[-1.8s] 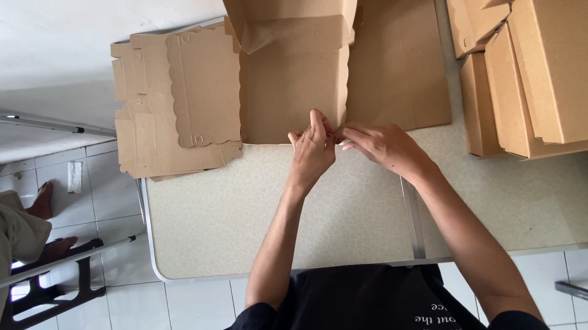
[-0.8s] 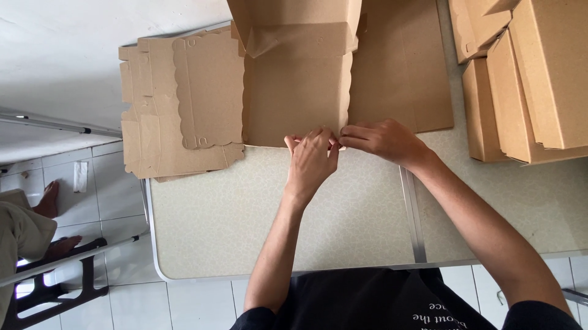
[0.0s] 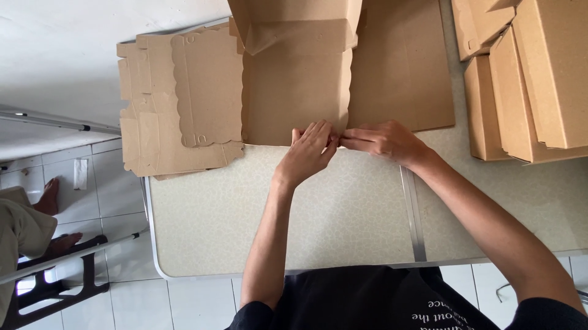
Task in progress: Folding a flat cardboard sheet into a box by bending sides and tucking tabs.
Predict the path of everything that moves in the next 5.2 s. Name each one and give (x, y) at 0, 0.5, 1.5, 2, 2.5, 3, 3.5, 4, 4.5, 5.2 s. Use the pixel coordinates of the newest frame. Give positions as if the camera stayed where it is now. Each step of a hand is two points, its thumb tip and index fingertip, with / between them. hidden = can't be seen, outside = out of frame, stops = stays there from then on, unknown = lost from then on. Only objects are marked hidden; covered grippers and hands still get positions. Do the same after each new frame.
left hand: (336, 145)/(330, 144) (331, 145)/(326, 146) (337, 147)/(335, 148) (345, 157)/(328, 151) (341, 159)/(333, 156) (332, 157)/(332, 156) (333, 161)/(333, 162) (329, 161)/(332, 162) (327, 160)/(332, 159) (328, 163)/(330, 165)
right hand: (352, 148)/(347, 144) (344, 146)/(340, 152) (356, 140)/(343, 139) (346, 147)/(342, 134) (345, 154)/(352, 132) (342, 154)/(345, 129) (342, 143)/(348, 151) (338, 134)/(344, 145) (345, 140)/(337, 148) (344, 137)/(334, 151)

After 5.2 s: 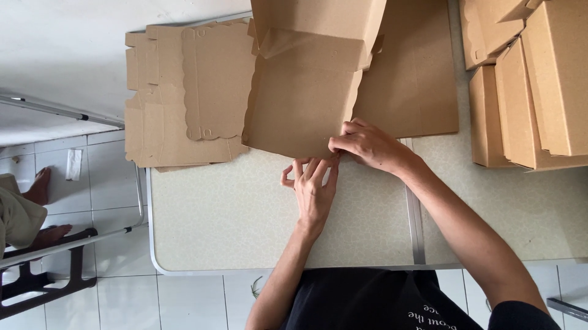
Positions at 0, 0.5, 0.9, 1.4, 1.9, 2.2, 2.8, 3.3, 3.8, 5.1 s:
partly folded brown cardboard box with scalloped lid: (309, 66) (307, 67) (307, 65) (309, 65) (308, 65) (312, 76) (313, 91) (314, 95) (322, 106) (320, 110)
left hand: (333, 163)/(335, 165) (333, 164)/(334, 165) (331, 162)/(331, 164) (330, 161)/(329, 166) (332, 160)/(336, 162) (338, 174)/(335, 176) (345, 181)/(339, 191) (354, 193)/(351, 195) (369, 208)/(362, 214) (282, 181)/(277, 152)
right hand: (349, 139)/(339, 151) (347, 147)/(349, 150) (343, 145)/(342, 151) (350, 147)/(338, 150) (355, 141)/(337, 149) (347, 147)/(344, 153) (365, 115)/(377, 121) (361, 110)/(370, 126) (369, 106)/(380, 118) (365, 170)/(369, 138)

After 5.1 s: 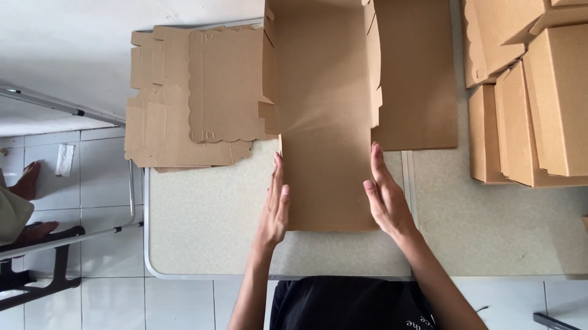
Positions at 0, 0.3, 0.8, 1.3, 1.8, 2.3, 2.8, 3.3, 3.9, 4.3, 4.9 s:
left hand: (286, 185)/(281, 156) (296, 185)/(283, 156) (284, 158)/(275, 132) (274, 162)/(270, 137) (255, 147)/(239, 134) (303, 134)/(295, 118) (286, 128)/(287, 119) (279, 119)/(285, 120) (296, 102)/(271, 87) (270, 104)/(273, 80) (277, 102)/(266, 96)
right hand: (368, 179)/(373, 147) (352, 180)/(367, 143) (341, 166)/(361, 127) (364, 154)/(381, 121) (398, 127)/(410, 102) (351, 130)/(356, 101) (372, 115)/(364, 105) (371, 110)/(367, 109) (361, 68)/(369, 63) (365, 73)/(368, 75) (360, 91)/(373, 93)

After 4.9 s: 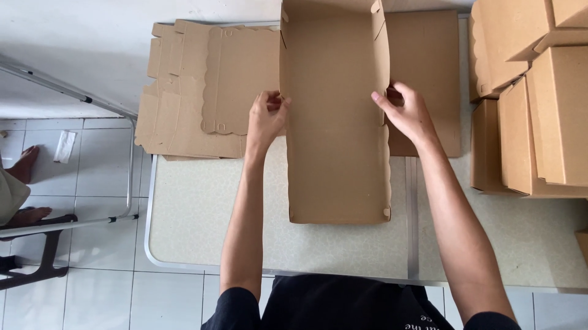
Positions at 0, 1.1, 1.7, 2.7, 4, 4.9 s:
partly folded brown cardboard box with scalloped lid: (336, 112) (341, 120) (339, 125) (340, 93) (337, 119) (349, 114)
left hand: (289, 101)/(279, 95) (308, 143)/(288, 110) (288, 169)/(308, 160) (303, 139)/(285, 139) (286, 141)/(277, 124) (303, 119)/(289, 73)
right hand: (371, 95)/(382, 99) (383, 121)/(389, 105) (409, 157)/(381, 143) (384, 129)/(394, 134) (400, 129)/(410, 104) (400, 118)/(400, 85)

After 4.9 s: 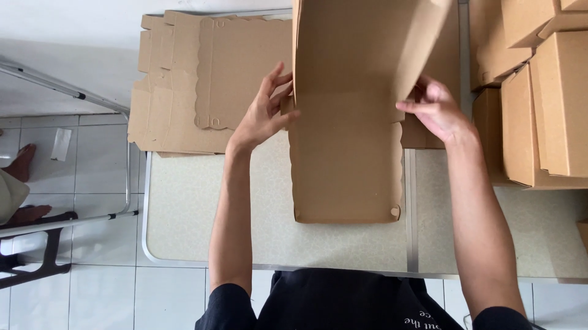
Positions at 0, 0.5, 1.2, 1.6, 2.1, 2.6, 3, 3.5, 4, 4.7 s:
partly folded brown cardboard box with scalloped lid: (345, 105) (344, 123) (345, 112) (346, 134) (326, 139) (329, 119) (317, 116) (322, 119) (324, 111) (323, 109)
left hand: (298, 112)/(282, 64) (286, 129)/(286, 93) (290, 127)/(288, 112) (306, 186)/(300, 175) (300, 184)/(286, 145) (242, 120)/(241, 120) (253, 144)/(251, 127) (280, 109)/(244, 95) (271, 116)/(268, 90) (268, 108)/(274, 93)
right hand: (399, 108)/(398, 74) (398, 128)/(397, 109) (398, 114)/(412, 98) (400, 121)/(387, 103) (343, 88)/(326, 82) (311, 53)/(286, 56) (379, 115)/(402, 109) (364, 132)/(378, 97) (386, 130)/(380, 110) (363, 116)/(380, 101)

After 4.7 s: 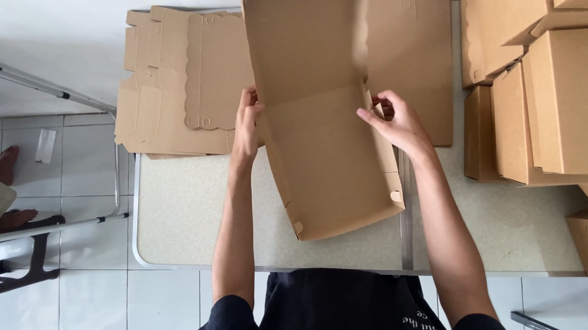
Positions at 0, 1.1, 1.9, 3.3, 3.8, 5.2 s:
partly folded brown cardboard box with scalloped lid: (318, 108) (327, 130) (323, 128) (326, 137) (323, 128) (320, 140)
left hand: (262, 107)/(267, 91) (273, 131)/(269, 133) (267, 94)/(231, 61) (297, 154)/(291, 108) (284, 119)/(291, 102) (379, 131)/(377, 132)
right hand: (358, 114)/(375, 100) (373, 124)/(375, 102) (361, 128)/(360, 111) (363, 134)/(374, 135) (365, 119)/(377, 119) (384, 143)/(388, 130)

